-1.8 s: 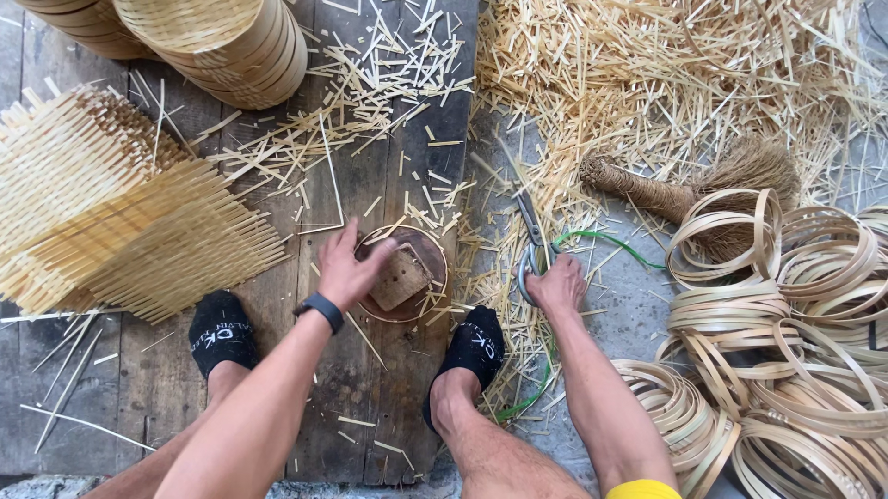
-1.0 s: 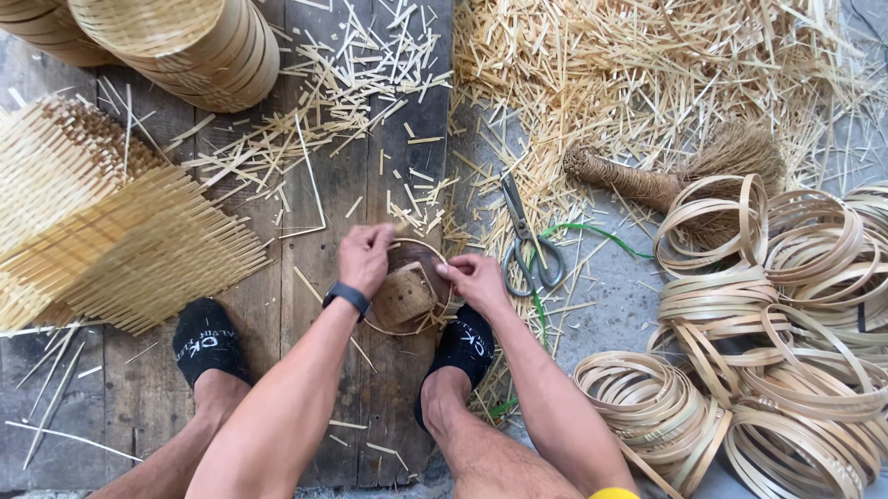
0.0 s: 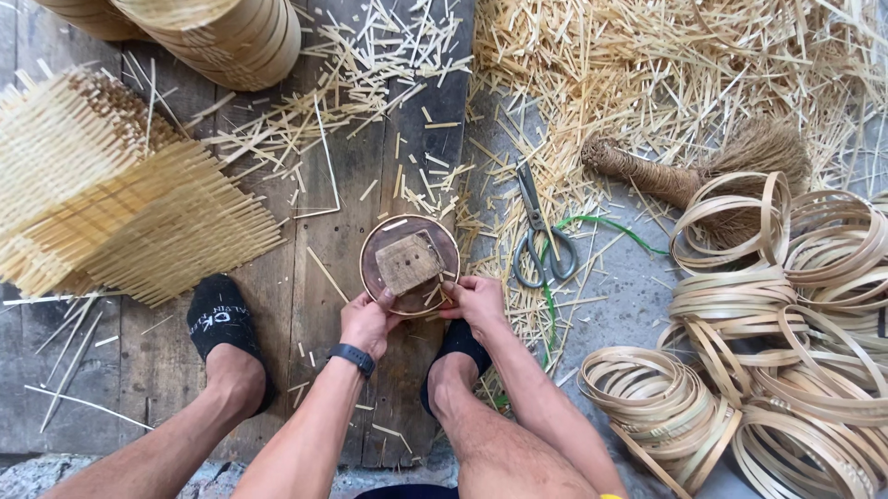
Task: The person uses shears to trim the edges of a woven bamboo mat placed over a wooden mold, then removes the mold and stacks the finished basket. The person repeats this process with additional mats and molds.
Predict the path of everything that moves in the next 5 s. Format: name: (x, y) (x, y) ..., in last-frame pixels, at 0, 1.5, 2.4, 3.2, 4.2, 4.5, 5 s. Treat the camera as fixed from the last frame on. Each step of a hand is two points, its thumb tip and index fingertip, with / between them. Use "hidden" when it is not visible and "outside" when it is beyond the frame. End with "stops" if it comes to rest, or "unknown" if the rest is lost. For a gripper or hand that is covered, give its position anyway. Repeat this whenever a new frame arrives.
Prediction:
round wooden mold with block handle: (409, 263) (442, 291) (443, 291) (386, 270) hidden hidden hidden
shallow round bamboo basket: (409, 266) (351, 249) outside outside stops
square woven bamboo mat: (169, 225) (169, 225) (169, 225) (169, 225) (379, 244) (401, 235) (394, 239)
left hand: (391, 287)/(395, 284) (408, 280)/(380, 234) (193, 21)/(222, 1) (377, 235)/(387, 238) (386, 293)/(397, 285) (356, 246)/(324, 218) (346, 239)/(322, 218)
right hand: (444, 280)/(443, 286) (478, 311)/(474, 279) (485, 307)/(481, 277) (457, 265)/(417, 250) (456, 274)/(454, 233) (453, 251)/(457, 238) (445, 253)/(455, 238)

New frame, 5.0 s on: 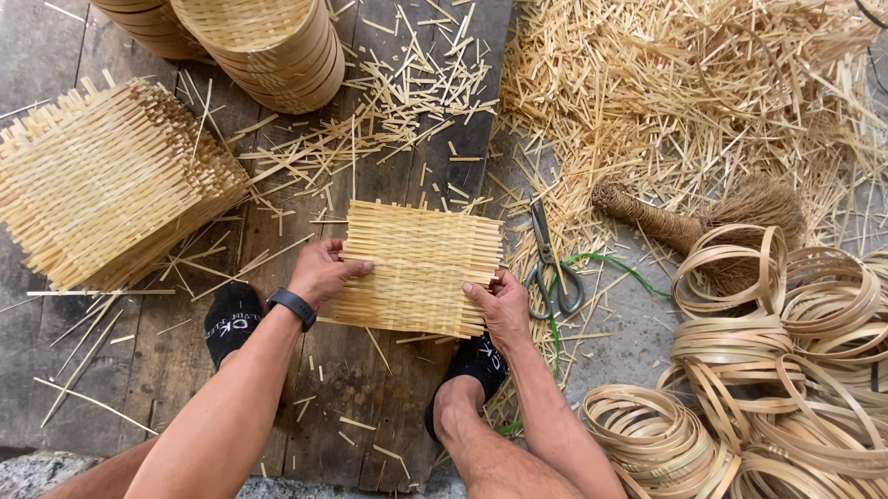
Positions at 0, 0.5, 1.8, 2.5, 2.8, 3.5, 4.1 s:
square woven bamboo mat: (418, 269) (430, 263) (437, 255) stops
bamboo strip hoop: hidden hidden (714, 303) (481, 365) (474, 339) (436, 498) (443, 436)
left hand: (372, 265)/(348, 243) (410, 303)/(445, 267) (529, 284)/(520, 245) (430, 270)/(426, 306) (399, 251)/(407, 286) (419, 284)/(429, 357) (372, 258)/(381, 335)
right hand: (466, 286)/(476, 272) (477, 282)/(490, 268) (753, 349)/(721, 334) (587, 278)/(574, 311) (553, 332)/(576, 288) (422, 375)/(425, 360) (405, 336)/(405, 334)

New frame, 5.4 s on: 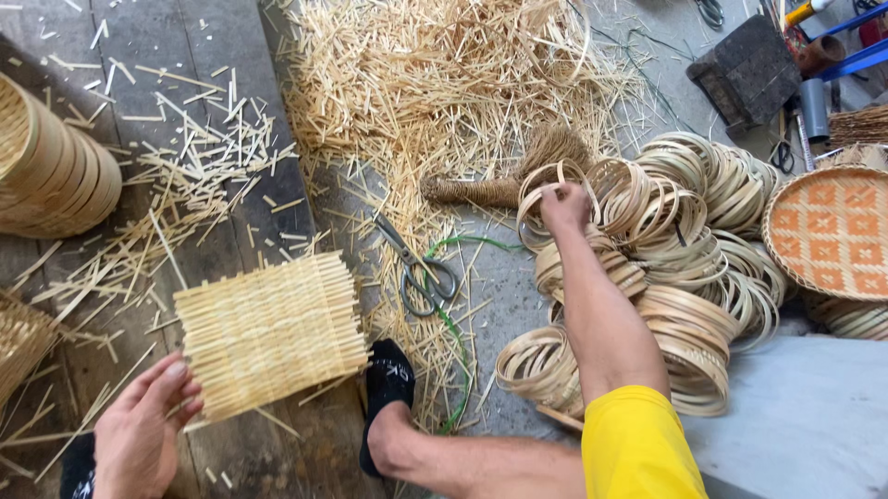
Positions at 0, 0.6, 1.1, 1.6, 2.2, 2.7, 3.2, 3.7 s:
bamboo strip hoop: hidden (514, 246) (493, 256) (487, 237) (287, 286) (287, 446) (292, 402) (249, 356)
left hand: (172, 369)/(178, 356) (212, 368)/(212, 359) (207, 379)/(206, 366) (210, 373)/(208, 361) (190, 290)/(225, 294) (189, 299)/(225, 377) (192, 310)/(221, 354) (150, 310)/(159, 334)
right hand: (543, 185)/(565, 182) (521, 240)/(542, 212) (526, 249)/(542, 226) (501, 257)/(508, 262) (258, 376)/(263, 328) (227, 383)/(233, 369) (228, 361)/(237, 336) (309, 267)/(288, 304)

